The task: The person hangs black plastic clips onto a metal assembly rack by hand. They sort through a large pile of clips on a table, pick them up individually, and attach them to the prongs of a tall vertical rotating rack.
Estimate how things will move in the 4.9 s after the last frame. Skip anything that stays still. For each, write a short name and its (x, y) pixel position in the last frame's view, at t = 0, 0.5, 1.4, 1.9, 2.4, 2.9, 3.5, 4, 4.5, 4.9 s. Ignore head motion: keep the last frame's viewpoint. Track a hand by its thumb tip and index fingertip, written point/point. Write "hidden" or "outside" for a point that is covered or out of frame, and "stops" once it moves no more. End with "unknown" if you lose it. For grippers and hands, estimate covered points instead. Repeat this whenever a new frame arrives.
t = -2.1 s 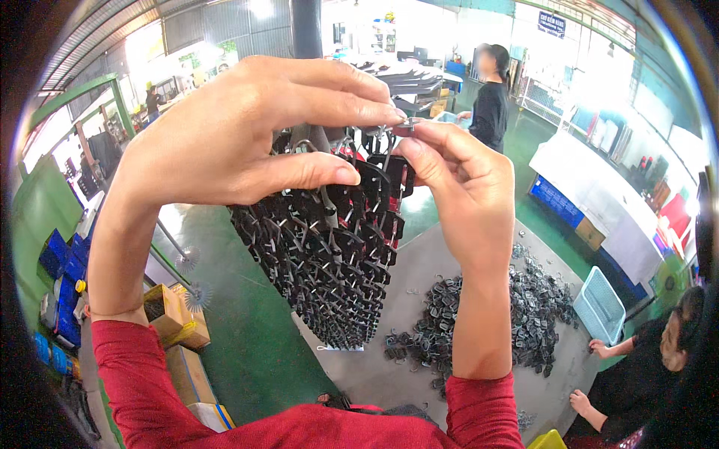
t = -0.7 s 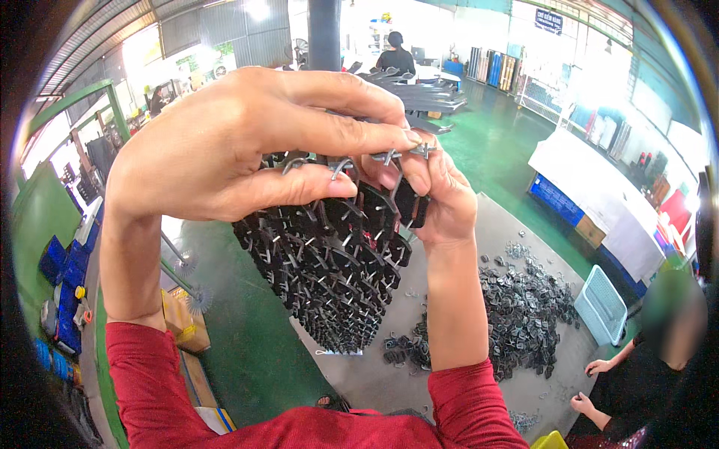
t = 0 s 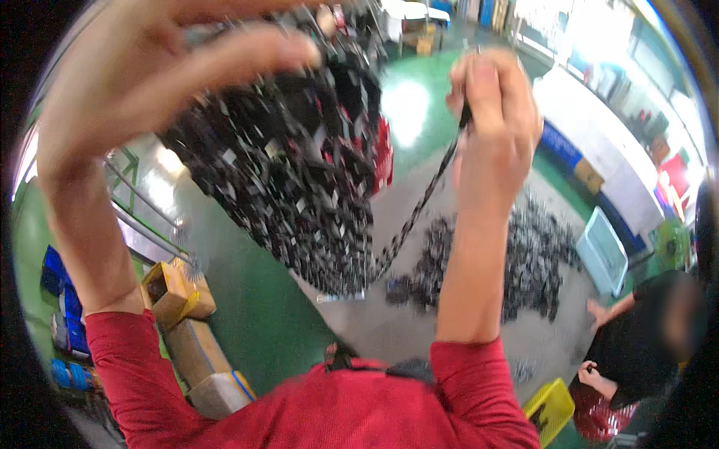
tall rotating metal rack: (286, 157) (279, 195) (266, 146) (283, 152) (271, 171) (275, 159) (268, 153) (310, 154) (296, 147) (282, 141)
string of black clips: (425, 202) (465, 267) hidden hidden hidden hidden hidden hidden hidden hidden
string of black clips: hidden hidden (379, 176) (404, 186) (486, 264) hidden hidden hidden hidden hidden
string of black clips: hidden hidden hidden (367, 167) (362, 202) (365, 195) (379, 188) (448, 213) (475, 287) hidden
left hand: (293, 70)/outside (254, 41)/outside (289, 92)/outside (317, 75)/(388, 6) (341, 54)/outside (286, 90)/outside (290, 103)/(366, 13) (292, 46)/outside unknown
right hand: (475, 56)/(455, 71) (516, 196)/(519, 198) (423, 12)/(366, 26) (447, 23)/(430, 53) (562, 197)/(558, 202) (434, 46)/(387, 36) (438, 27)/(364, 35) (523, 79)/(507, 92) (527, 236)/(536, 235) (442, 30)/(385, 43)

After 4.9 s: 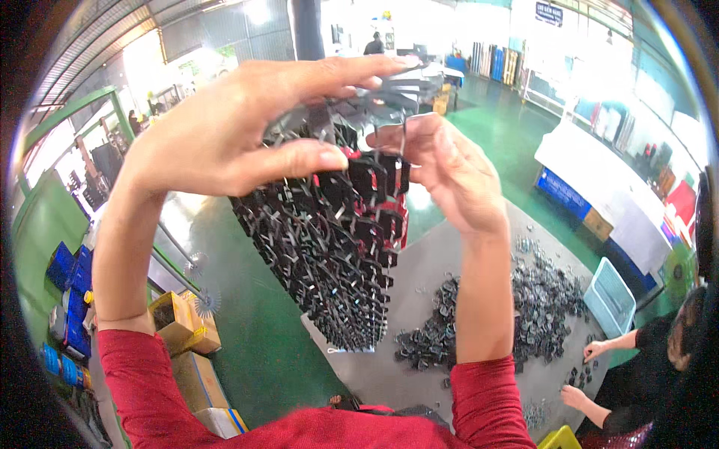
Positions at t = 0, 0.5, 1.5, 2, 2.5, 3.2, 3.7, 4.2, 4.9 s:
tall rotating metal rack: (328, 224) (311, 233) (325, 241) (314, 240) (318, 233) (322, 236) (311, 231) stops
string of black clips: (391, 256) (388, 258) (489, 327) hidden hidden hidden hidden hidden hidden
string of black clips: hidden hidden (386, 268) (384, 266) (395, 261) (479, 330) hidden hidden hidden
string of black clips: hidden hidden hidden hidden hidden (388, 260) (383, 257) (390, 257) (482, 328)
left hand: (338, 179)/(376, 69) (330, 184)/(379, 116) (366, 181)/(414, 92) (319, 203)/(382, 87) (334, 194)/(391, 121) (353, 181)/(411, 90) (320, 194)/(375, 98) (326, 203)/(388, 115) (341, 194)/(395, 87)
right hand: (446, 132)/(402, 139) (426, 132)/(396, 156) (546, 278)/(552, 280) (413, 133)/(364, 137) (443, 136)/(404, 163) (530, 282)/(539, 282) (420, 130)/(363, 126) (439, 133)/(401, 156) (533, 284)/(542, 283)

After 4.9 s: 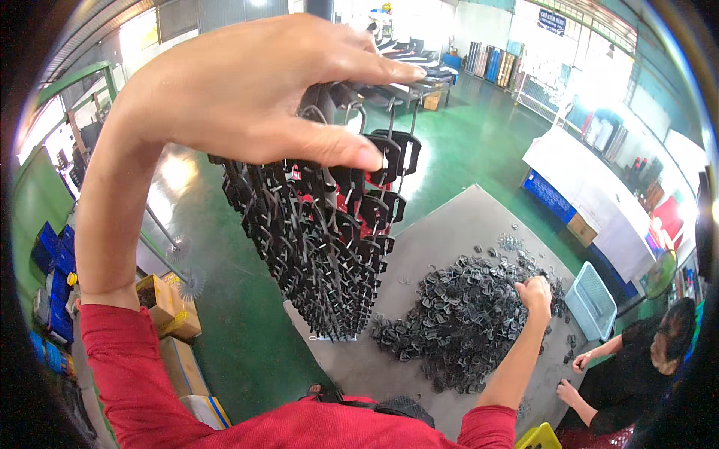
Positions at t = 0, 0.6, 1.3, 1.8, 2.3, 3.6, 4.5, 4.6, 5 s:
tall rotating metal rack: (317, 211) (312, 205) (309, 199) (318, 193) (323, 192) (328, 201) (325, 211) (332, 213) (354, 207)
string of black clips: (385, 241) (382, 239) (470, 290) hidden hidden hidden hidden hidden hidden
string of black clips: hidden hidden (373, 223) (383, 218) (394, 228) hidden hidden hidden hidden
string of black clips: hidden hidden hidden hidden hidden (396, 238) (404, 239) (409, 243) (424, 237)
left hand: (354, 169)/(411, 73) (320, 178)/(385, 75) (357, 133)/(399, 72) (319, 159)/(383, 62) (338, 153)/(395, 92) (341, 156)/(395, 73) (341, 154)/(411, 106) (357, 152)/(421, 107) (381, 146)/(426, 100)
right hand: (517, 278)/(526, 278) (423, 107)/(379, 128) (552, 199)/(543, 210) (480, 153)/(452, 154) (443, 108)/(405, 130) (451, 130)/(408, 125) (459, 125)/(439, 143) (468, 126)/(447, 142) (490, 128)/(463, 150)

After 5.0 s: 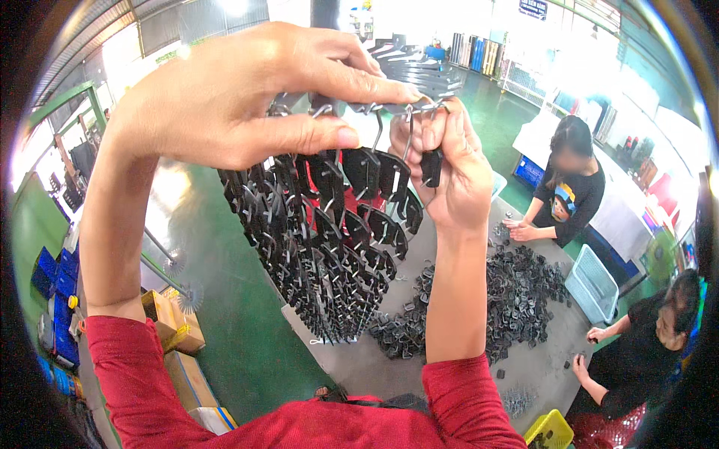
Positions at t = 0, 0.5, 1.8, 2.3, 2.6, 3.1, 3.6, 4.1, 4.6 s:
tall rotating metal rack: (321, 213) (295, 208) (288, 212) (285, 212) (286, 207) (274, 202) (295, 212) (288, 206) (293, 212)
string of black clips: (402, 238) (464, 280) hidden hidden hidden hidden hidden hidden hidden
string of black clips: hidden (358, 232) (383, 236) (476, 293) hidden hidden hidden hidden hidden
string of black clips: hidden hidden hidden (353, 240) (358, 237) (356, 237) (382, 243) (470, 278) hidden
left hand: (342, 146)/(393, 91) (342, 119)/(387, 69) (321, 150)/(377, 90) (340, 143)/(383, 72) (294, 162)/(354, 58) (285, 148)/(347, 81) (321, 142)/(372, 90) (335, 107)/(368, 66) (295, 192)/(363, 66)
right hand: (467, 115)/(439, 142) (542, 181)/(532, 184) (430, 104)/(415, 130) (560, 217)/(555, 218) (516, 241)/(519, 238) (404, 100)/(363, 124) (438, 95)/(408, 135) (560, 187)/(550, 194) (468, 172)/(451, 165)

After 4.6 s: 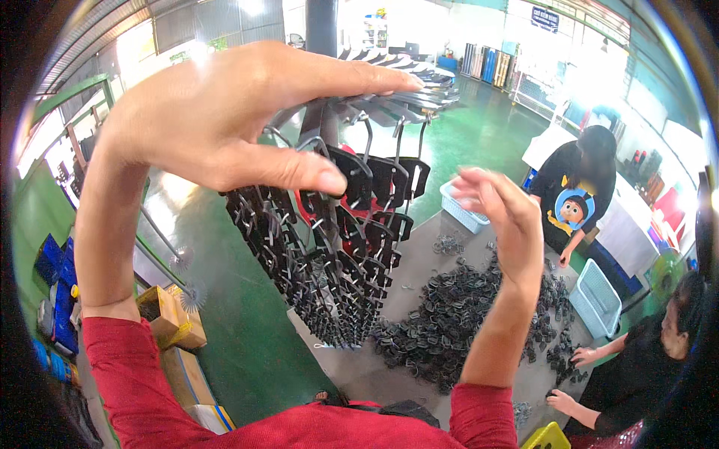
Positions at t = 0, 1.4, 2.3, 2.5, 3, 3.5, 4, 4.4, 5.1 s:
tall rotating metal rack: (324, 219) (329, 214) (300, 215) (303, 212) (306, 227) (302, 227) (315, 224) (326, 226) (332, 222)
string of black clips: hidden (400, 251) (488, 279) (488, 318) hidden hidden hidden hidden hidden
string of black clips: hidden hidden (367, 242) (365, 240) (378, 263) (407, 262) (471, 349) hidden hidden
string of black clips: hidden hidden hidden hidden hidden (362, 268) (388, 254) (396, 254) (478, 290)
left hand: (328, 200)/(399, 75) (366, 154)/(419, 68) (349, 144)/(398, 77) (338, 141)/(396, 70) (326, 158)/(390, 85) (340, 147)/(399, 90) (351, 121)/(414, 61) (357, 132)/(403, 87) unknown
right hand: (491, 186)/(474, 178) (540, 268)/(545, 260) (584, 193)/(578, 186) (575, 256)/(577, 252) (422, 118)/(408, 108) (496, 127)/(480, 119) (545, 277)/(549, 269) (446, 129)/(432, 111) (586, 188)/(584, 180)

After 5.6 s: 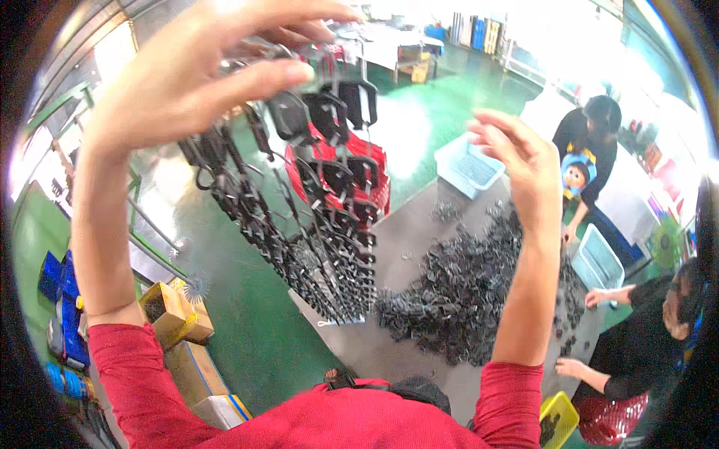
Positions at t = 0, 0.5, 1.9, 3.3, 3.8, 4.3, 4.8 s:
tall rotating metal rack: (298, 185) (270, 196) (276, 200) (281, 203) (290, 203) (273, 195) (278, 195)
string of black clips: hidden hidden hidden (362, 217) (383, 224) (482, 286) hidden
left hand: (281, 71)/(327, 20) (287, 78)/(335, 38) (301, 100)/(359, 44) (288, 103)/(337, 17) (310, 98)/(372, 36) (292, 76)/(325, 17) (273, 96)/(311, 10)
right hand: (487, 135)/(481, 120) (421, 58)/(404, 60) (398, 65)/(384, 57) (379, 61)/(368, 57) (435, 62)/(420, 55) (568, 209)/(567, 208) (384, 69)/(375, 56)

